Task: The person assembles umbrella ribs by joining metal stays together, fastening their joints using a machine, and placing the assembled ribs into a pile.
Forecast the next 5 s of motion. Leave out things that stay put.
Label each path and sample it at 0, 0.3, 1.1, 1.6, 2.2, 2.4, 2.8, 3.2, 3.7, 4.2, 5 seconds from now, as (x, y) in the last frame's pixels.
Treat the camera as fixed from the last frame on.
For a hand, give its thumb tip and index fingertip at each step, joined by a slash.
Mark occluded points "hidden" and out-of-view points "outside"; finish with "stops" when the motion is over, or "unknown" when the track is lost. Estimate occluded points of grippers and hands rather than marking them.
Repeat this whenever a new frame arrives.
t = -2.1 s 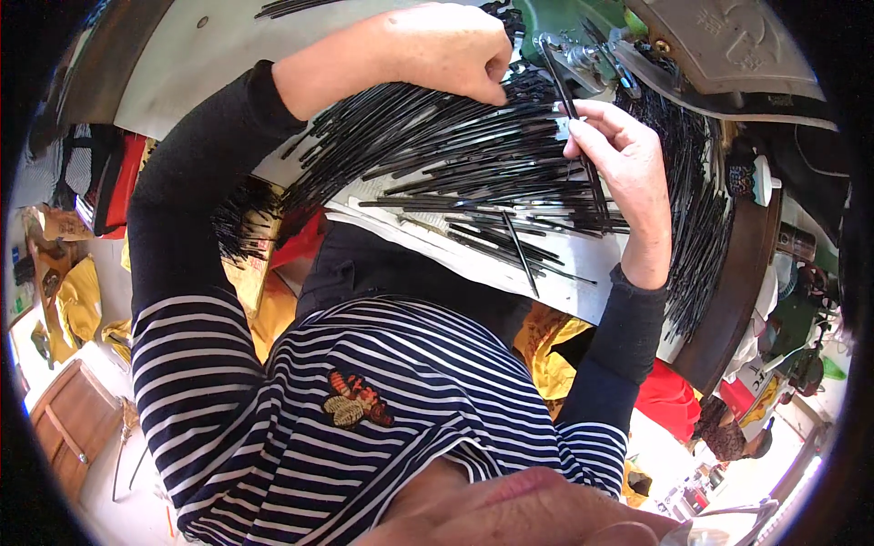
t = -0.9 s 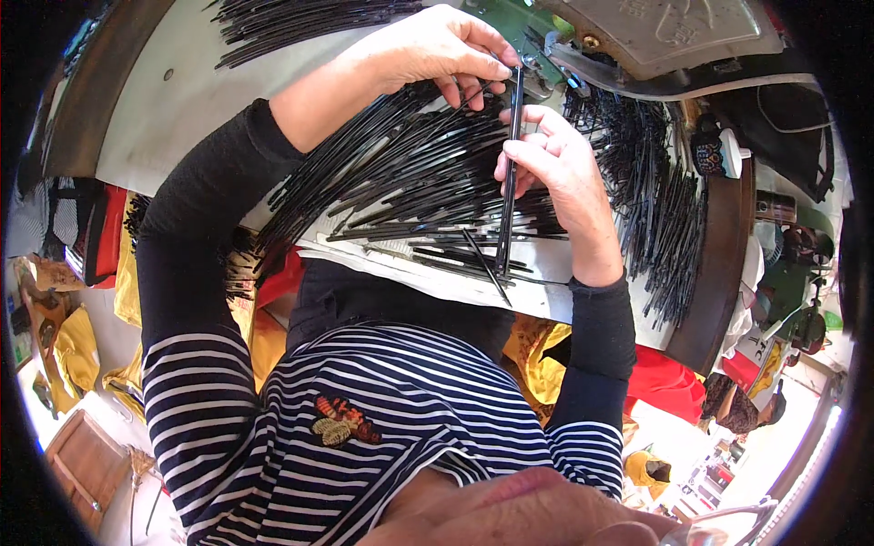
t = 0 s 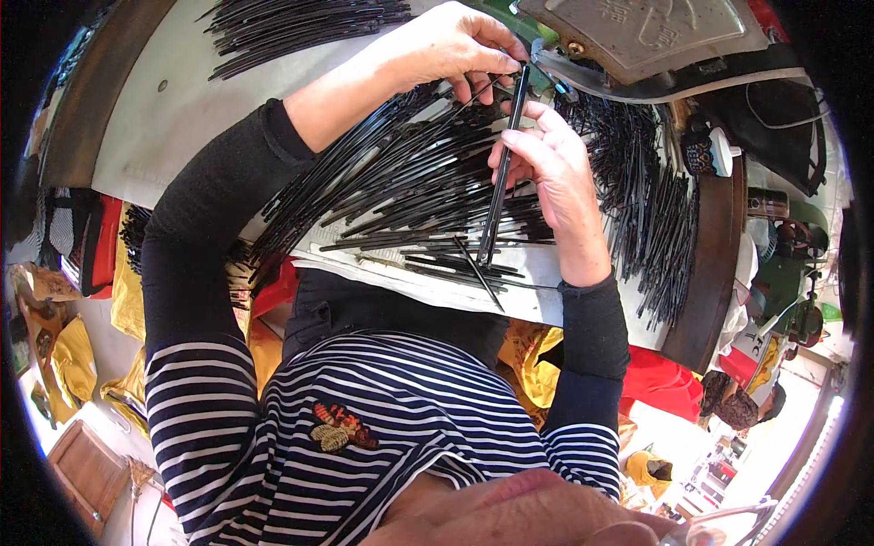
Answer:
black folding umbrella rib assembly: (505, 164) (504, 164) (510, 177) (509, 171) (507, 165) (519, 165) (668, 166) hidden hidden hidden hidden
thin black outer rib: (475, 93) (467, 98) (459, 132) (449, 137) (440, 151) hidden hidden hidden hidden hidden hidden
thin wire link: hidden hidden hidden hidden hidden hidden hidden hidden (539, 139) (525, 128) (537, 117)
left hand: (520, 68)/(520, 62) (523, 67)/(513, 68) (530, 77)/(510, 96) (529, 72)/(499, 94) (530, 72)/(502, 90) (533, 80)/(507, 89) (520, 129)/(495, 125) (507, 151)/(494, 132) (479, 151)/(471, 139) (491, 146)/(483, 138) (511, 120)/(501, 117)
right hand: (511, 132)/(501, 112) (512, 130)/(504, 113) (514, 116)/(509, 108) (516, 103)/(508, 101) (517, 97)/(501, 101) (517, 104)/(500, 117) (650, 172)/(648, 162) (594, 169)/(592, 143) (554, 157)/(551, 144) (532, 153)/(531, 140) (541, 147)/(540, 135)

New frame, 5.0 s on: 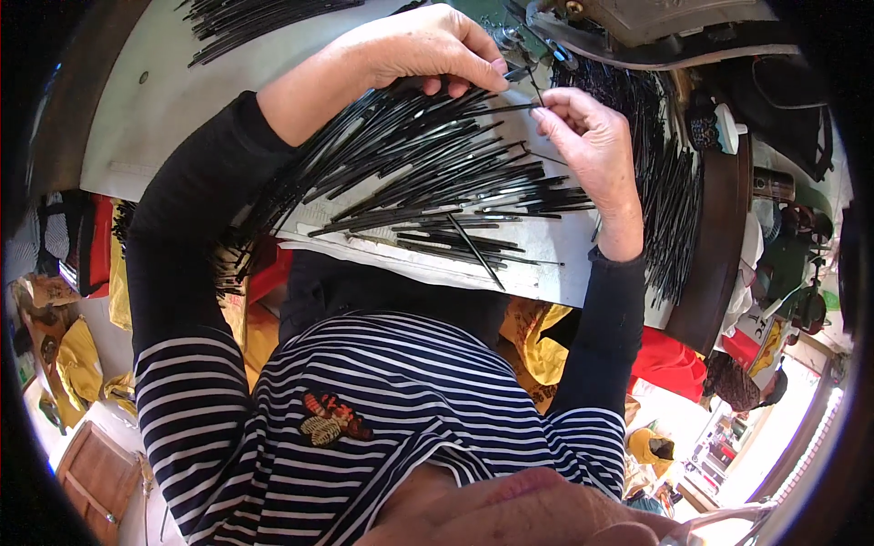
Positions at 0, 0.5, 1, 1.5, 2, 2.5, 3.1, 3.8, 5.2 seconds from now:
short black metal stay: (494, 111) (481, 73) (472, 72) (462, 46) (478, 44) (550, 89) (560, 128) (521, 153) (507, 131)
thin wire link: (534, 85) (526, 85) (529, 81) (528, 59) (526, 55) hidden hidden (506, 80) (505, 76)
left hand: (507, 88)/(495, 85) (509, 64)/(500, 69) (512, 60)/(502, 67) (505, 35)/(498, 44) (501, 30)/(496, 39) (545, 80)/(530, 90) (382, 23)/(374, 16) (458, 46)/(454, 47) (483, 34)/(474, 50)
right hand: (540, 116)/(538, 104) (531, 111)/(515, 100) (533, 106)/(517, 95) (533, 77)/(516, 68) (532, 74)/(511, 67) (596, 73)/(584, 63) (575, 64)/(555, 64) (499, 92)/(483, 82) (500, 91)/(478, 80)

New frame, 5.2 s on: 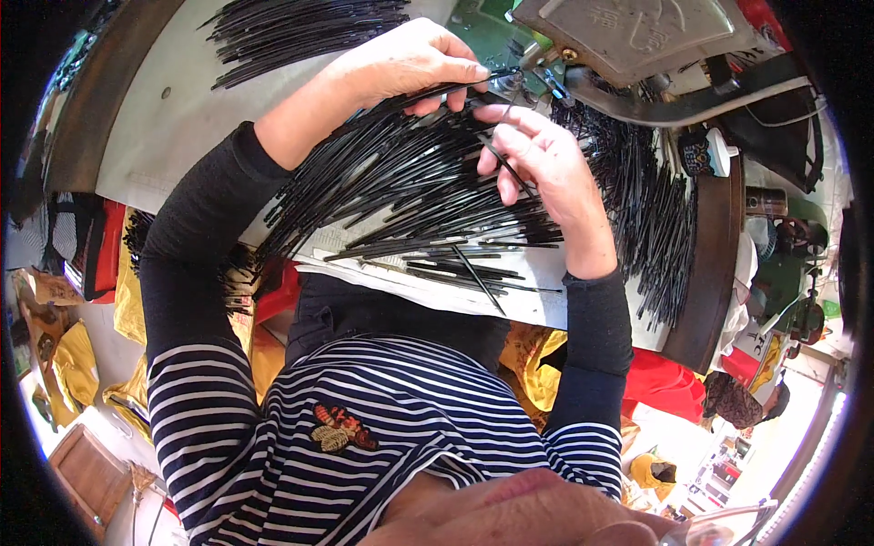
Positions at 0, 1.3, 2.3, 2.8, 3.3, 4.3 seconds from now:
short black metal stay: (508, 167) (546, 86) (538, 170) (511, 229) (512, 224) (523, 221)
long black channel stay: (423, 94) (497, 64) (529, 141) (499, 194) (500, 185) (515, 169)
thin black outer rib: hidden hidden hidden (448, 106) (455, 103) (465, 91)
left hand: (487, 75)/(479, 90) (478, 58)/(463, 69) (468, 110)/(449, 87) (482, 93)/(474, 105) (489, 87)/(496, 80) (514, 72)/(519, 66)
right hand: (502, 130)/(482, 118) (577, 98)/(559, 87) (526, 143)/(525, 123) (494, 164)/(485, 139) (495, 152)/(486, 130) (515, 126)/(500, 105)

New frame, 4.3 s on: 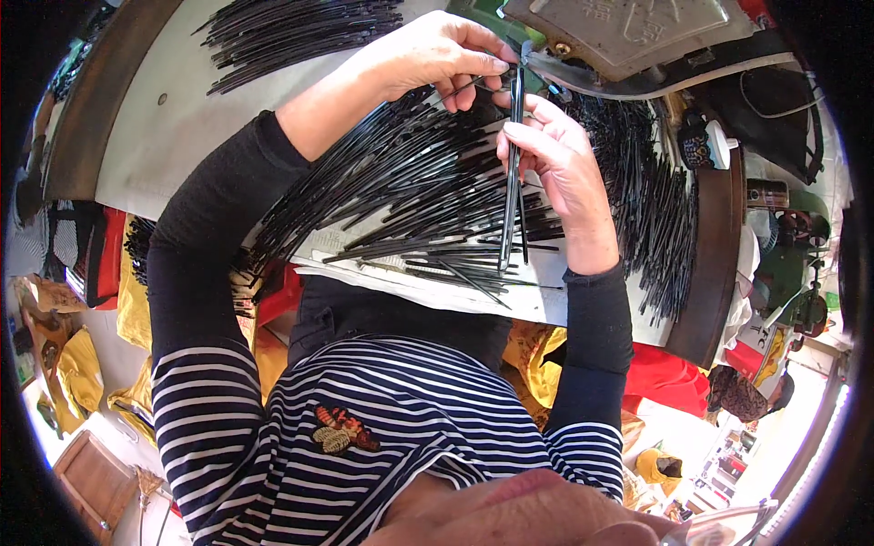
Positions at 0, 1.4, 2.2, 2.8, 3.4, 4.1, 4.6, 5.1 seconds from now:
short black metal stay: (523, 218) (525, 218) (504, 214) hidden hidden hidden hidden hidden
long black channel stay: (513, 167) (507, 175) (491, 171) (666, 151) hidden hidden hidden hidden
thin black outer rib: (462, 89) (444, 161) (457, 145) hidden hidden hidden hidden hidden
short black metal stay: hidden hidden hidden (509, 148) (506, 132) (475, 114) (466, 120) (453, 102)
thin wire link: hidden hidden hidden hidden (540, 128) (585, 140) (532, 120) (507, 112)
left hand: (510, 68)/(515, 62) (518, 82)/(503, 97) (524, 75)/(496, 94) (503, 152)/(495, 136) (483, 134)/(478, 128) (488, 102)/(494, 109) (495, 111)/(482, 124) (495, 84)/(488, 103)
right hand: (512, 123)/(497, 102) (518, 102)/(505, 105) (507, 102)/(491, 115) (667, 166)/(684, 155) (563, 141)/(565, 136) (590, 141)/(592, 137) (561, 117)/(559, 112) (520, 131)/(514, 122)

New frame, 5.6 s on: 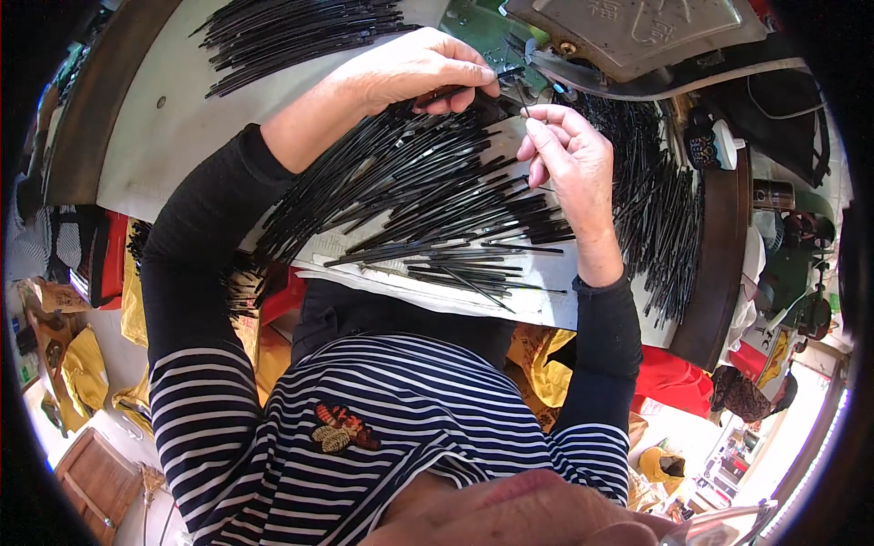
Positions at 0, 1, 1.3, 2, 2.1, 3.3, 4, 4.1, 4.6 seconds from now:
short black metal stay: (444, 93) (530, 120) (518, 122) (507, 122) (507, 119) hidden (534, 189) (536, 187) (531, 182)
bundle of black ribs: hidden (284, 28) (284, 28) (300, 15) (301, 23) hidden (302, 64) stops
left hand: (495, 74)/(488, 94) (524, 102)/(517, 117) (423, 76)/(425, 35) outside outside (379, 31)/(377, 17) (496, 79)/(488, 59) (500, 81)/(491, 63) (505, 77)/(503, 53)
right hand: (533, 125)/(525, 116) (582, 105)/(571, 89) (576, 106)/(562, 97) (558, 108)/(542, 103) (553, 107)/(536, 101) (580, 92)/(561, 78) (509, 113)/(488, 109) (511, 109)/(492, 108) (510, 105)/(494, 107)

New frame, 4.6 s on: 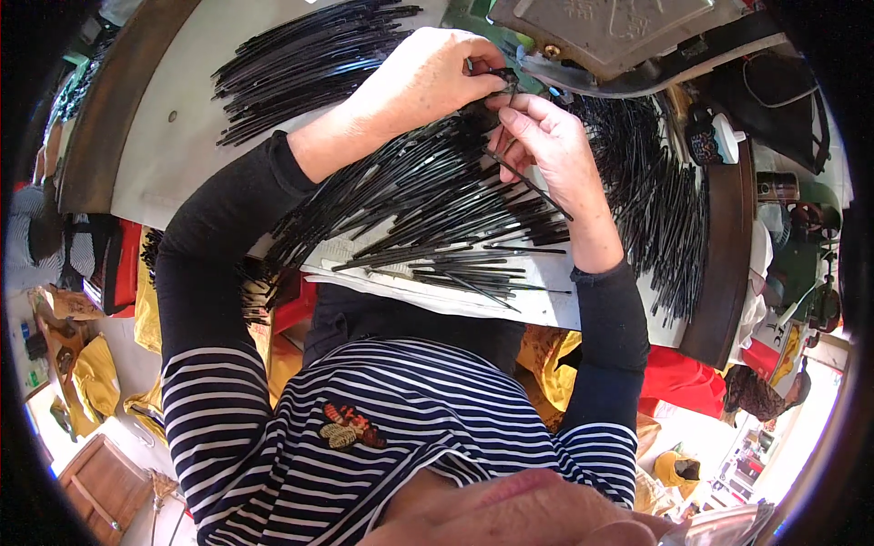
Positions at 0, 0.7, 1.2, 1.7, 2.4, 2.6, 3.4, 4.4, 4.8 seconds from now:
short black metal stay: (530, 184) (530, 183) (541, 166) (543, 88) (543, 87) (559, 90) hidden hidden hidden
long black channel stay: (481, 71) (433, 103) (455, 124) (493, 81) (496, 70) (518, 68) (505, 177) (494, 181) (493, 175)
left hand: (500, 83)/(497, 60) (504, 82)/(487, 100) (487, 124)/(466, 125) (483, 79)/(464, 88) (476, 60)/(464, 72) (495, 52)/(473, 69) (415, 112)/(406, 106) (498, 79)/(509, 72) (507, 73)/(512, 69)
right hand: (506, 111)/(491, 113) (507, 113)/(485, 112) (514, 126)/(503, 116) (574, 97)/(554, 92) (579, 94)/(559, 87) (592, 100)/(584, 88) (496, 160)/(483, 141) (496, 142)/(480, 122) (502, 132)/(484, 114)

